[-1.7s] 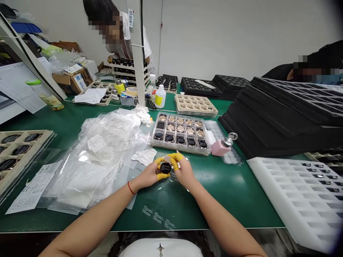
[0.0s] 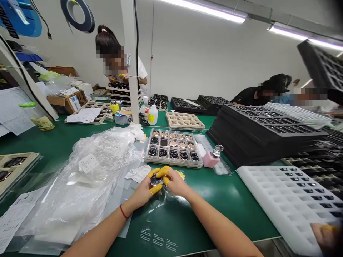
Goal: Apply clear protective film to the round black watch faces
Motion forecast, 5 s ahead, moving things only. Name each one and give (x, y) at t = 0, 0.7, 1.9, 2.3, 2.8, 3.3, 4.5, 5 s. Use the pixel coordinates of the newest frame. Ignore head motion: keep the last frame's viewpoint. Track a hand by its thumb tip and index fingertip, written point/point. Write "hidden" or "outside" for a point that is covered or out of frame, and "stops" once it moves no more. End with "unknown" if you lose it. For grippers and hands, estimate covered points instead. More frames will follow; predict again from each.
round black watch face: (156, 180) (160, 187) (156, 178) (144, 166) (154, 174) (152, 172) (161, 185) (160, 184)
clear protective film sheet: (161, 225) (160, 222) (162, 211) (166, 189) (161, 209) (162, 204) (163, 212) (163, 212)
left hand: (163, 184)/(162, 169) (165, 198)/(166, 181) (162, 184)/(159, 172) (151, 169)/(148, 162) (159, 181)/(155, 168) (159, 177)/(157, 169) (165, 193)/(166, 177) (166, 192)/(166, 177)
right hand: (163, 178)/(157, 178) (172, 177)/(172, 176) (168, 170)/(167, 165) (175, 191)/(165, 189) (171, 180)/(168, 169) (172, 177)/(172, 179) (166, 181)/(165, 183) (168, 179)/(166, 178)

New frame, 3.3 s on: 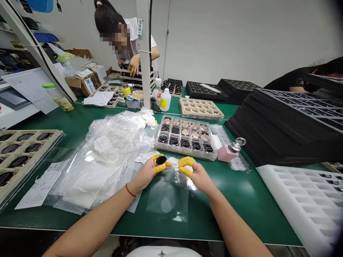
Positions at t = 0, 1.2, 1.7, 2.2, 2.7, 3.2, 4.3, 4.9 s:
round black watch face: (161, 160) (169, 173) (168, 172) (168, 169) (169, 172) (166, 169) (167, 169) (167, 172)
small white wiping cloth: (173, 161) (173, 161) (173, 161) (173, 161) (171, 162) (168, 171) (171, 172) (174, 170)
clear protective film sheet: (169, 191) (170, 198) (169, 198) (172, 198) (169, 209) stops
left hand: (167, 166)/(166, 157) (173, 181)/(175, 166) (174, 180)/(175, 166) (173, 177)/(171, 164) (174, 180)/(174, 167) (173, 179)/(173, 165) (171, 176)/(173, 164) (170, 178)/(173, 166)
right hand: (181, 167)/(181, 169) (175, 170)/(173, 172) (176, 168)/(175, 167) (188, 163)/(186, 164) (174, 166)/(171, 164) (175, 173)/(167, 173) (174, 175)/(167, 171) (175, 172)/(169, 169)

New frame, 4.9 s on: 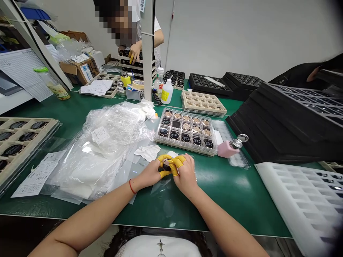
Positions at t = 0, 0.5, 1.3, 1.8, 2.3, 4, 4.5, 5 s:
round black watch face: (166, 166) (169, 166) (168, 164) (176, 123) stops
round black watch face: (186, 126) (186, 126) (186, 126) (187, 126) (187, 126) hidden (167, 161) (168, 163)
small white wiping cloth: (174, 164) (178, 164) (175, 159) (173, 156) stops
left hand: (170, 172)/(173, 160) (173, 176)/(175, 162) (173, 171)/(172, 154) (168, 162)/(168, 156) (168, 163)/(168, 156) unknown
right hand: (175, 166)/(169, 163) (178, 163)/(173, 164) (173, 160)/(171, 152) (183, 119)/(182, 119) (187, 126)/(188, 125) (169, 163)/(167, 161) (171, 162)/(167, 159) (168, 163)/(169, 162)

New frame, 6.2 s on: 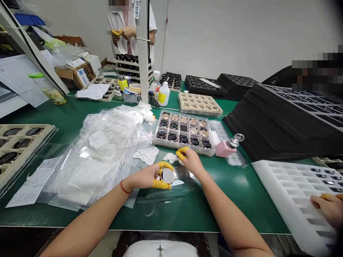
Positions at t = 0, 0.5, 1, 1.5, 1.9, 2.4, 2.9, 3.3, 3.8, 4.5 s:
round black watch face: (167, 176) (162, 171) (163, 167) (164, 160) (166, 163) (164, 163) (164, 163) (164, 168) (165, 163) (157, 153)
small white wiping cloth: (170, 157) (170, 170) (171, 168) (181, 159) (235, 147) (230, 146) (165, 170) (165, 168) (175, 162) (178, 140)
clear protective film sheet: (169, 201) (169, 201) (169, 201) (169, 201) (169, 201) (169, 201) (169, 201) (169, 201) (169, 201) (167, 182)
left hand: (170, 188)/(175, 171) (169, 175)/(172, 163) (168, 173)/(171, 161) (170, 166)/(165, 154) (172, 169)/(167, 158) (170, 170)/(168, 158) (167, 171)/(168, 158) (171, 174)/(171, 162) (170, 171)/(168, 158) (163, 159)/(159, 149)
right hand: (176, 156)/(175, 157) (165, 172)/(161, 173) (166, 166)/(161, 167) (184, 151)/(180, 150) (239, 143)/(237, 142) (228, 144)/(227, 142) (171, 169)/(161, 167) (169, 170)/(160, 168) (177, 162)/(170, 160) (183, 160)/(180, 154)

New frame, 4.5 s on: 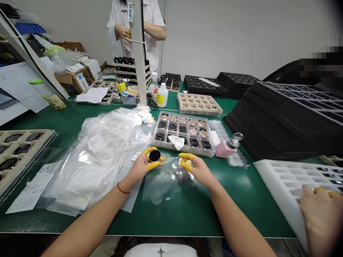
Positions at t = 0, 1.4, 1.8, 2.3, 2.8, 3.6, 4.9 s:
round black watch face: (154, 156) (167, 172) (167, 172) (167, 172) (167, 170) (165, 170) (183, 129)
clear protective film sheet: (165, 186) (169, 198) (169, 198) (169, 198) (169, 199) (168, 209) (168, 209)
left hand: (160, 162)/(157, 151) (172, 180)/(173, 166) (173, 180)/(173, 166) (173, 180)/(173, 166) (172, 179)/(171, 165) (169, 178)/(170, 164) (166, 170)/(167, 161)
right hand: (182, 163)/(179, 156) (171, 167)/(170, 169) (171, 168)/(170, 169) (171, 168)/(170, 169) (176, 163)/(176, 161) (171, 170)/(167, 168) (189, 127)/(189, 126)

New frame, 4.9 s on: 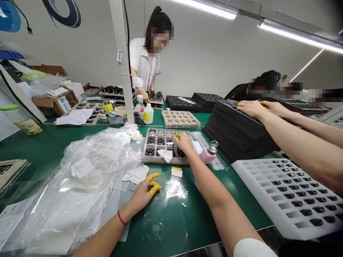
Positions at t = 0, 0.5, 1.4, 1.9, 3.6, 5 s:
round black watch face: hidden (174, 146) (157, 188) (152, 182) (153, 176) (160, 184)
small white wiping cloth: (166, 155) (166, 155) (166, 155) (157, 191) (164, 167) (164, 167)
clear protective film sheet: (165, 221) (165, 221) (165, 221) (165, 221) (168, 210) (168, 214)
left hand: (159, 184)/(159, 174) (158, 180)/(159, 172) (163, 198)/(164, 182) (161, 189)/(160, 175) (158, 180)/(152, 170) (167, 191)/(165, 178)
right hand: (175, 139)/(175, 138) (173, 149)/(173, 147) (169, 171)/(169, 173) (156, 185)/(153, 186) (159, 183)/(156, 177) (162, 177)/(162, 180)

